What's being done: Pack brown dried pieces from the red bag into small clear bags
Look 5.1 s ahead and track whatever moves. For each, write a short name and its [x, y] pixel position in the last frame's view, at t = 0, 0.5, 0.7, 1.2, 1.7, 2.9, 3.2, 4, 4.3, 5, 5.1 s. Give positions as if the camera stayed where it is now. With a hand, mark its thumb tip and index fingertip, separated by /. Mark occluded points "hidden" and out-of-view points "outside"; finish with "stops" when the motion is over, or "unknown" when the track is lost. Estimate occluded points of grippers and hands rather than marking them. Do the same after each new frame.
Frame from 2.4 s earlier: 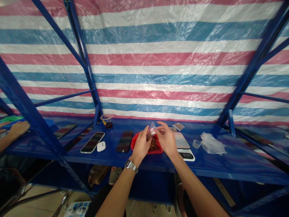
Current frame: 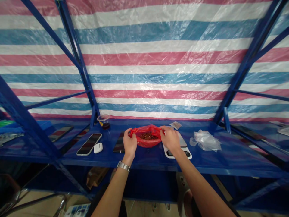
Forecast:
red plastic bag of brown dried pieces: [147, 136] [145, 138] [143, 136] [140, 135] [146, 138] stops
small clear zip bag: [176, 125] [174, 126] [174, 126] [173, 126] [167, 114] [149, 129] [147, 131] [148, 131] [149, 131] [187, 120] [205, 128]
left hand: [134, 132]/[133, 128] [138, 136]/[138, 127] [142, 139]/[145, 133] [141, 139]/[147, 135] [147, 136]/[150, 134] [143, 132]/[141, 125] [147, 139]/[143, 126] [146, 136]/[148, 126] [147, 136]/[148, 127] [148, 135]/[147, 126] [145, 135]/[146, 126]
right hand: [164, 129]/[160, 128] [172, 123]/[170, 123] unknown

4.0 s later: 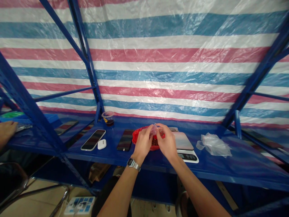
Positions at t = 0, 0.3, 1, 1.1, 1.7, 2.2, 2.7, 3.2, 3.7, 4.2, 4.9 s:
small clear zip bag: [154, 130] [155, 130] [196, 121] [214, 131] [208, 138] [203, 138] hidden hidden hidden hidden hidden
small clear zip bag: [173, 129] [173, 129] [173, 129] [173, 129] [173, 129] [173, 129] [170, 129] [170, 121] [159, 125] [158, 129] [156, 130]
left hand: [151, 135]/[153, 125] [151, 135]/[154, 126] [153, 135]/[153, 125] [150, 134]/[152, 125] [153, 135]/[155, 126] [149, 134]/[152, 127] [165, 148]/[172, 145] [163, 137]/[166, 135] [158, 130]/[155, 130] [161, 130]/[163, 130] [159, 131]/[160, 132]
right hand: [158, 130]/[156, 125] [159, 130]/[156, 125] [206, 126]/[205, 120] [225, 136]/[224, 131] [206, 142]/[202, 137] [211, 135]/[206, 131] [169, 129]/[169, 128] [172, 127]/[169, 121] [167, 134]/[162, 126] [162, 132]/[161, 129] [160, 132]/[158, 133]

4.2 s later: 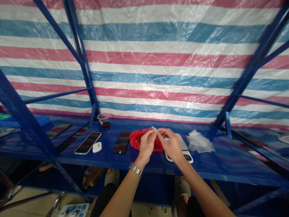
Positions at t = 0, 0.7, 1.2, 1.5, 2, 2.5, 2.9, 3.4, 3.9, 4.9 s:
left hand: [157, 131]/[159, 131] [155, 133]/[156, 134] [156, 136]/[155, 139] [152, 136]/[151, 141] [146, 132]/[148, 134] [150, 140]/[147, 126] [148, 139]/[148, 126] stops
right hand: [158, 134]/[157, 130] [156, 134]/[154, 135] [157, 137]/[155, 140] [157, 133]/[158, 135] [156, 130]/[156, 130] [151, 135]/[153, 128] [156, 131]/[155, 125] [155, 131]/[152, 125] [156, 130]/[153, 126] [158, 134]/[154, 132]

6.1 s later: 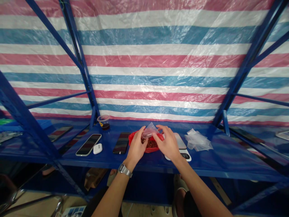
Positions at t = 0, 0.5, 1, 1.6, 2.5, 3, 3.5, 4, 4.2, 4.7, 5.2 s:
red plastic bag of brown dried pieces: [149, 143] [149, 143] [148, 141] [148, 136] [148, 140] [148, 140] [148, 140] [150, 139] [150, 138] [147, 138] [147, 138]
small clear zip bag: [150, 130] [196, 129] hidden hidden hidden hidden hidden hidden hidden hidden hidden
left hand: [146, 138]/[145, 127] [139, 134]/[139, 123] [138, 140]/[138, 134] [136, 134]/[138, 129] [133, 141]/[139, 136] [136, 143]/[139, 137] [137, 142]/[142, 134] [140, 142]/[146, 136] [141, 143]/[146, 136] [157, 159]/[166, 156] [175, 172]/[174, 174]
right hand: [155, 133]/[156, 127] [201, 131]/[209, 125] [181, 132]/[180, 129] [162, 127]/[156, 125] [164, 139]/[156, 137] [166, 131]/[161, 129] [188, 151]/[182, 154] [186, 155]/[182, 156] [187, 155]/[181, 154] [190, 158]/[181, 155] [192, 165]/[181, 155]

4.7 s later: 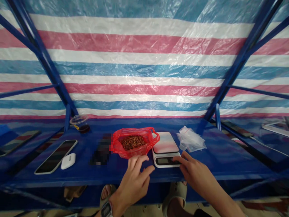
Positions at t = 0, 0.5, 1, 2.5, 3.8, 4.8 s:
left hand: [144, 171]/[155, 168] [166, 187]/[166, 189] [172, 192]/[168, 192] [154, 177]/[160, 185] [154, 172]/[161, 176] [146, 155]/[144, 153]
right hand: [184, 164]/[173, 161] [186, 171]/[174, 159] [178, 160]/[175, 162] [187, 164]/[180, 160] [194, 131]/[188, 131] [183, 148]/[186, 140]

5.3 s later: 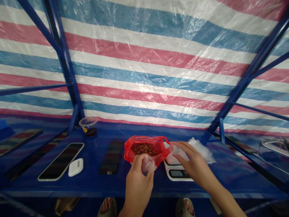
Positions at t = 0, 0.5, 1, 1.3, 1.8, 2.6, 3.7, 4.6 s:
small clear zip bag: [149, 164] [145, 164] [144, 165] [143, 160] [145, 158] [142, 160] [138, 151] [142, 152]
small clear plastic scoop cup: [177, 151] [151, 148] [148, 150] [153, 148] [154, 153] [154, 149] [148, 148] [147, 150]
left hand: [149, 165]/[149, 158] [143, 167]/[143, 155] [144, 167]/[146, 157] [142, 164]/[143, 152] [144, 162]/[144, 150] [148, 156]/[144, 153] [144, 146]/[141, 145] [148, 153]/[145, 147]
right hand: [176, 153]/[172, 143] [157, 149]/[148, 148] [150, 153]/[142, 150] [151, 151]/[146, 145] [155, 157]/[147, 151] [157, 151]/[148, 146] [150, 151]/[142, 146] [151, 151]/[141, 147]

